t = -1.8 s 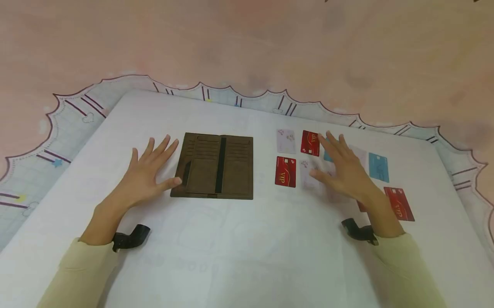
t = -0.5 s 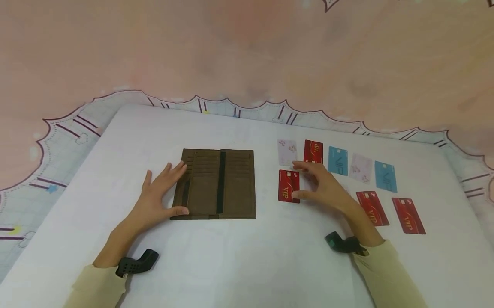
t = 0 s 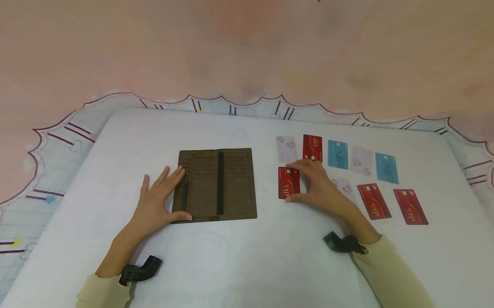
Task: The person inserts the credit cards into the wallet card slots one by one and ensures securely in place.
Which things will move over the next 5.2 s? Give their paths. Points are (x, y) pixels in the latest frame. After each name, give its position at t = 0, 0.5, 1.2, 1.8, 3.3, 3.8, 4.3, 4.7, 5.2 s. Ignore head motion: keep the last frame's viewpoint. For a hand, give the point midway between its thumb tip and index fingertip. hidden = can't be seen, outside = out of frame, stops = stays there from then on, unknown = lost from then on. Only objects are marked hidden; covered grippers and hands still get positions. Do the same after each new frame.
red VIP card: (289, 183) (290, 181) (289, 179) (267, 158) (213, 152) (212, 157) (210, 161) (208, 163) (207, 165)
right hand: (282, 182) (282, 180) (281, 168) (263, 146) (215, 143) (213, 147) (212, 151) (209, 153) (208, 157)

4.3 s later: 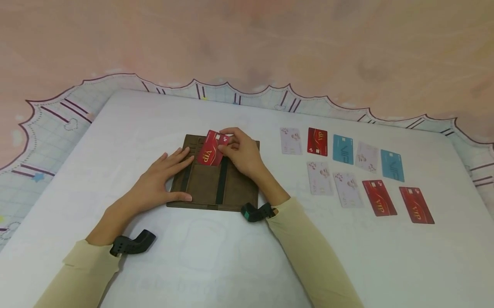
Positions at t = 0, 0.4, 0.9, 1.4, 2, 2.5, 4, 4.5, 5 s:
red VIP card: (213, 149) (211, 152) (209, 154) (210, 156) (210, 157) (209, 159) (205, 164) stops
right hand: (215, 139) (212, 141) (210, 145) (211, 147) (209, 149) (208, 154) (211, 161) (211, 161) (213, 149)

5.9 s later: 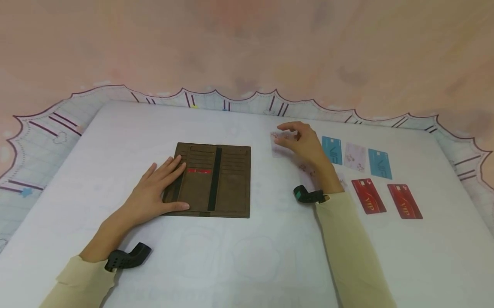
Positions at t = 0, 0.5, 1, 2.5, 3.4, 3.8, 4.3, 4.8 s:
white floral card: (280, 144) (281, 144) (283, 143) (283, 139) (249, 129) (224, 131) (211, 142) (208, 148)
right hand: (271, 134) (274, 139) (275, 139) (281, 130) (248, 120) (225, 123) (211, 134) (208, 140)

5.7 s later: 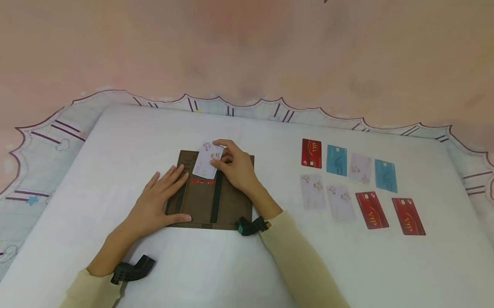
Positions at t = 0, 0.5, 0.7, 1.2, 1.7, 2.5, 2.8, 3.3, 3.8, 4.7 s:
white floral card: (208, 161) (205, 161) (205, 161) (205, 163) (205, 165) (206, 166) (206, 166) (206, 168) (205, 168) (203, 172)
right hand: (207, 152) (205, 151) (206, 153) (205, 154) (206, 156) (209, 158) (207, 159) (207, 161) (207, 162) (206, 167)

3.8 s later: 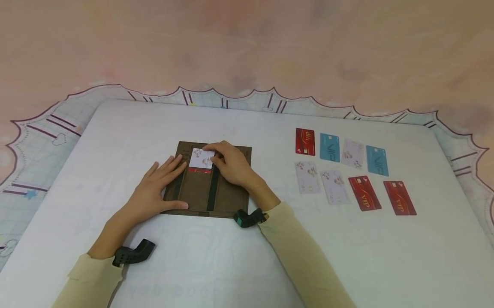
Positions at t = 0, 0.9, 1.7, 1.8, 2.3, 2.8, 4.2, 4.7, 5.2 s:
right hand: (203, 153) (202, 158) (201, 161) (201, 161) (201, 162) (212, 150) (303, 132) (300, 138) (300, 137)

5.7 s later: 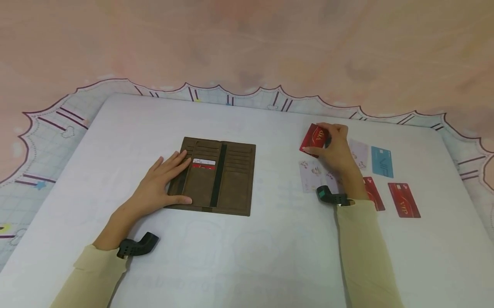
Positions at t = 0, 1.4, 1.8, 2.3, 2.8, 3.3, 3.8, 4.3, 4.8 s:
red VIP card: (313, 139) (310, 132) (307, 130) (296, 126) (274, 122) (247, 124) (223, 129) (215, 136) (213, 140)
right hand: (308, 136) (310, 121) (309, 120) (298, 116) (276, 112) (249, 115) (225, 120) (219, 128) (217, 133)

